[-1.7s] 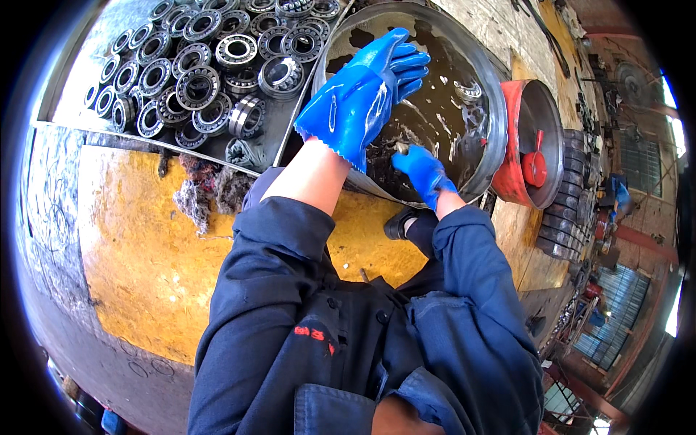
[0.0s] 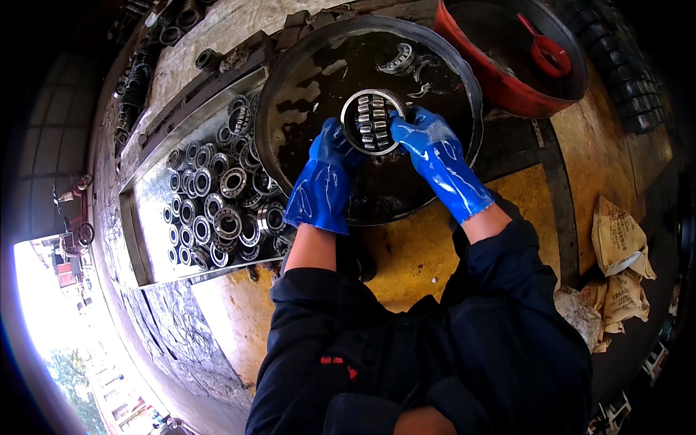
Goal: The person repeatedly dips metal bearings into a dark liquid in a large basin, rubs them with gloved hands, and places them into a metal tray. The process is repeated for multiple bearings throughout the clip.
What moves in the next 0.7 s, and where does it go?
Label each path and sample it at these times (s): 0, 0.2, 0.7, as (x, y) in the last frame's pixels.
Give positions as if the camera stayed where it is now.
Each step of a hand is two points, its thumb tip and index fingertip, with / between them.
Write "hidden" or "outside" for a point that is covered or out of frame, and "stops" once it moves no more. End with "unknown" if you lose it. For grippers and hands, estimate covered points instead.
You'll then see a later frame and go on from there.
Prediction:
left hand: (332, 120)/(339, 116) (335, 123)/(345, 119) (358, 135)/(348, 129)

